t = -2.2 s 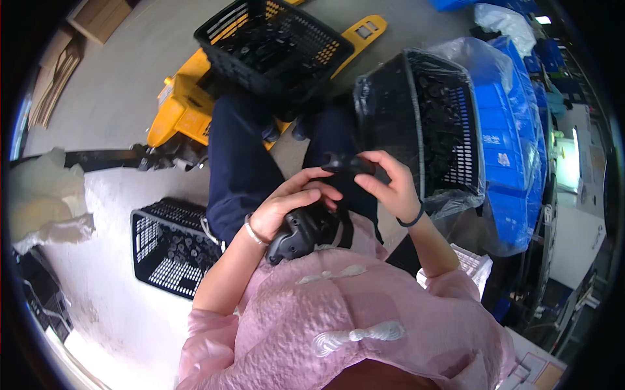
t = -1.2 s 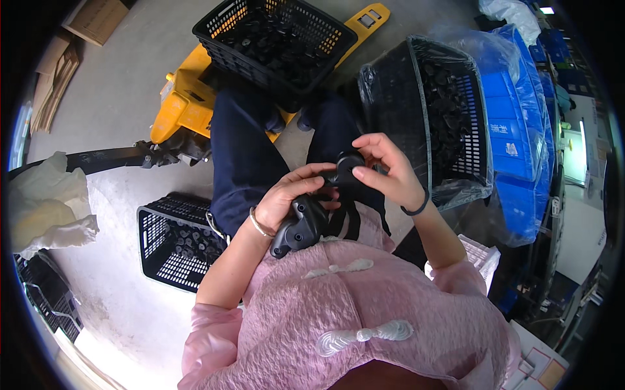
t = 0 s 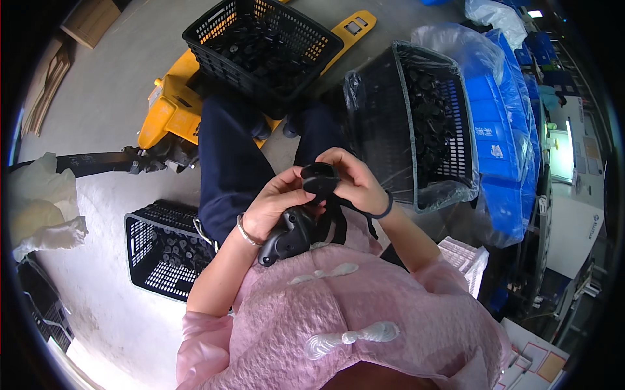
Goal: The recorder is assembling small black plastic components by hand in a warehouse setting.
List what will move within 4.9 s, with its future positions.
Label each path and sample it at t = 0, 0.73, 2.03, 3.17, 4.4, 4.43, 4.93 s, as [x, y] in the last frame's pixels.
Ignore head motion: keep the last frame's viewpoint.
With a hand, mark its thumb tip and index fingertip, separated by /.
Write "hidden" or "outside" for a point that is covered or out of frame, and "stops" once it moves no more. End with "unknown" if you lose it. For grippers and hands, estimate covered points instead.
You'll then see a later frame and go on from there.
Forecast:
bunch of black plastic caster housings: [287, 237] [288, 236] [294, 227] [289, 229] [286, 218] [288, 218] hidden
black plastic caster housing: [319, 180] [338, 179] hidden hidden hidden hidden hidden
left hand: [313, 191]/[318, 176] [312, 189]/[318, 170] [293, 160]/[312, 170] [304, 176]/[318, 178] [285, 168]/[294, 171] [284, 168]/[293, 171] [285, 156]/[304, 168]
right hand: [330, 186]/[322, 166] [343, 176]/[337, 173] [316, 211]/[293, 211] [365, 157]/[338, 147] [287, 237]/[290, 206] [287, 234]/[292, 206] [322, 158]/[322, 149]

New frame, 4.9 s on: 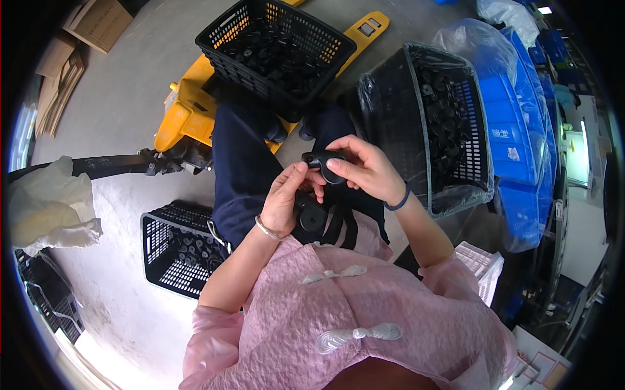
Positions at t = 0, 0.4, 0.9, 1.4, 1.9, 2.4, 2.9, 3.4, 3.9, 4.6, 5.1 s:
black plastic caster housing: [327, 165] [312, 159] [334, 149] [337, 153] [325, 146] [343, 152] hidden hidden hidden hidden hidden
black plastic caster housing: [311, 214] [308, 219] [312, 218] [312, 219] [313, 218] [312, 219] [316, 204] [336, 157] [337, 158] [335, 159] [321, 182]
left hand: [296, 160]/[315, 172] [293, 157]/[320, 176] [303, 160]/[329, 183] [305, 162]/[330, 182] [308, 164]/[330, 182] [308, 165]/[329, 183] [303, 153]/[325, 167] [304, 159]/[322, 170] [315, 167]/[317, 159] [324, 180]/[314, 161] [309, 156]/[312, 170]
right hand: [332, 163]/[333, 153] [333, 171]/[321, 143] [335, 160]/[323, 146] [336, 165]/[325, 144] [333, 165]/[328, 138] [347, 157]/[346, 140] [353, 203]/[337, 180] [355, 146]/[340, 154] [347, 164]/[337, 135] [350, 169]/[337, 137] [327, 190]/[314, 159]

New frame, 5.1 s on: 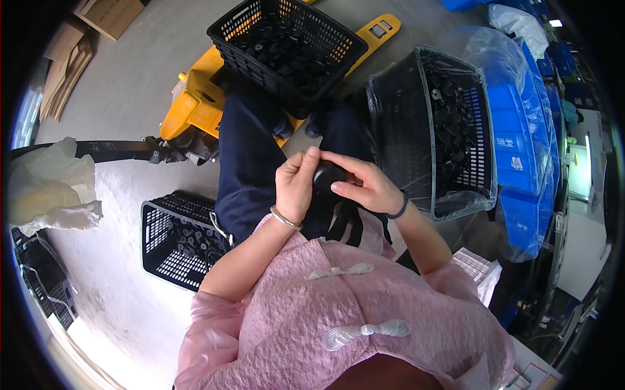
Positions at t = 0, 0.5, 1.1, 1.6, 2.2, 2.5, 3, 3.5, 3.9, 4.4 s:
black plastic caster housing: [328, 177] [332, 176] [332, 178] [328, 159] [317, 168] [320, 165] [348, 154] [341, 148] [341, 153] [352, 150]
left hand: [317, 151]/[319, 166] [320, 155]/[327, 164] [320, 153]/[331, 170] [319, 159]/[323, 140] [301, 139]/[310, 152] [286, 140]/[305, 144] [335, 174]/[337, 160] [334, 175]/[322, 159] [330, 174]/[321, 155] [324, 172]/[318, 157]
right hand: [333, 186]/[322, 154] [337, 181]/[325, 152] [337, 182]/[322, 155] [339, 161]/[330, 137] [320, 172]/[316, 141] [330, 167]/[319, 142] [360, 143]/[349, 133] [358, 157]/[343, 131] [349, 164]/[343, 138] [361, 162]/[357, 139]

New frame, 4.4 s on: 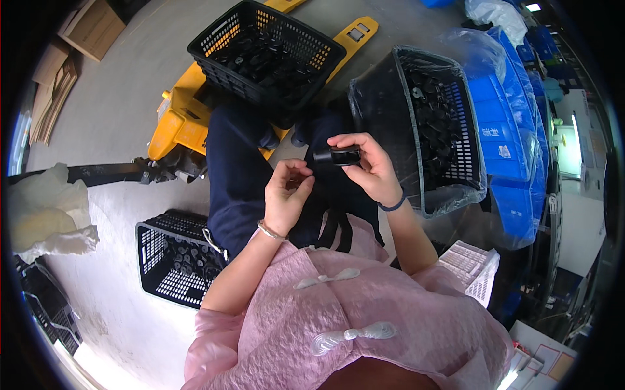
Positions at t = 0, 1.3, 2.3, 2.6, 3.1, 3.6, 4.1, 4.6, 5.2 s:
bunch of black plastic caster housings: hidden hidden [260, 106] [259, 109] [288, 75] [289, 152] [297, 217] [300, 225] [301, 221]
black plastic caster housing: hidden hidden hidden hidden hidden hidden hidden [328, 200] [342, 149]
left hand: [312, 181]/[304, 166] [324, 160]/[330, 151] [335, 127]/[349, 133] [330, 126]/[348, 131] [335, 131]/[335, 133] [276, 122]/[302, 128] [295, 174]/[316, 187] [306, 197]/[326, 196] [300, 196]/[321, 197]
right hand: [346, 167]/[341, 146] [289, 92]/[291, 86] [256, 114]/[255, 107] [258, 117]/[255, 110] [287, 67]/[282, 73] [296, 185]/[277, 159] [325, 198]/[304, 165] [343, 200]/[329, 188] [355, 152]/[330, 157]

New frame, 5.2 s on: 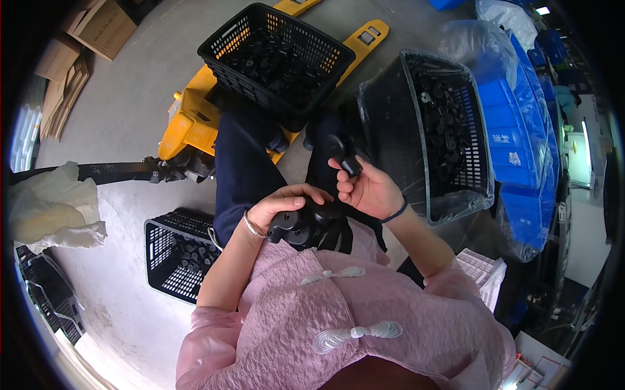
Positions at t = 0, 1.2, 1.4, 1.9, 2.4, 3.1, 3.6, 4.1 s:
black plastic caster housing: [345, 155] [365, 140] [345, 156] [323, 185] [327, 191] [383, 164] hidden hidden
left hand: [301, 201]/[322, 202] [308, 198]/[323, 200] [305, 190]/[323, 197] [305, 189]/[321, 185] [313, 206]/[323, 175] [307, 198]/[321, 172] [304, 194]/[323, 169] [311, 200]/[331, 175]
right hand: [358, 158]/[333, 163] [375, 148]/[347, 147] [358, 171]/[357, 150] [352, 183]/[349, 158] [351, 199]/[343, 181] [395, 175]/[398, 157] [423, 160]/[436, 129] [351, 199]/[321, 188]

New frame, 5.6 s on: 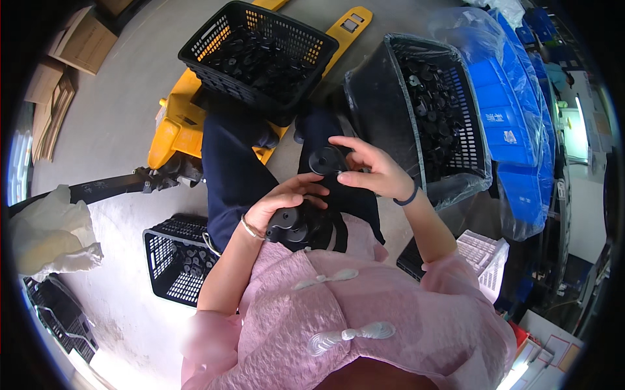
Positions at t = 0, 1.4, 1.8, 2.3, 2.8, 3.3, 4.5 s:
bunch of black plastic caster housings: [295, 225] [293, 226] [294, 210] [288, 222] [291, 220] [293, 223] [294, 209]
black plastic caster housing: [329, 161] [359, 144] hidden hidden hidden hidden hidden
black plastic caster housing: hidden hidden hidden [343, 173] [362, 181] [344, 186] hidden
left hand: [299, 198]/[322, 176] [290, 189]/[316, 192] [286, 170]/[317, 169] [289, 189]/[311, 187] [296, 194]/[309, 195] [296, 192]/[310, 195] [288, 172]/[304, 182]
right hand: [341, 180]/[331, 143] [378, 143]/[354, 155] [359, 196]/[350, 162] [354, 169]/[333, 167] [377, 171]/[339, 154] [357, 193]/[336, 164] [439, 126]/[451, 104]

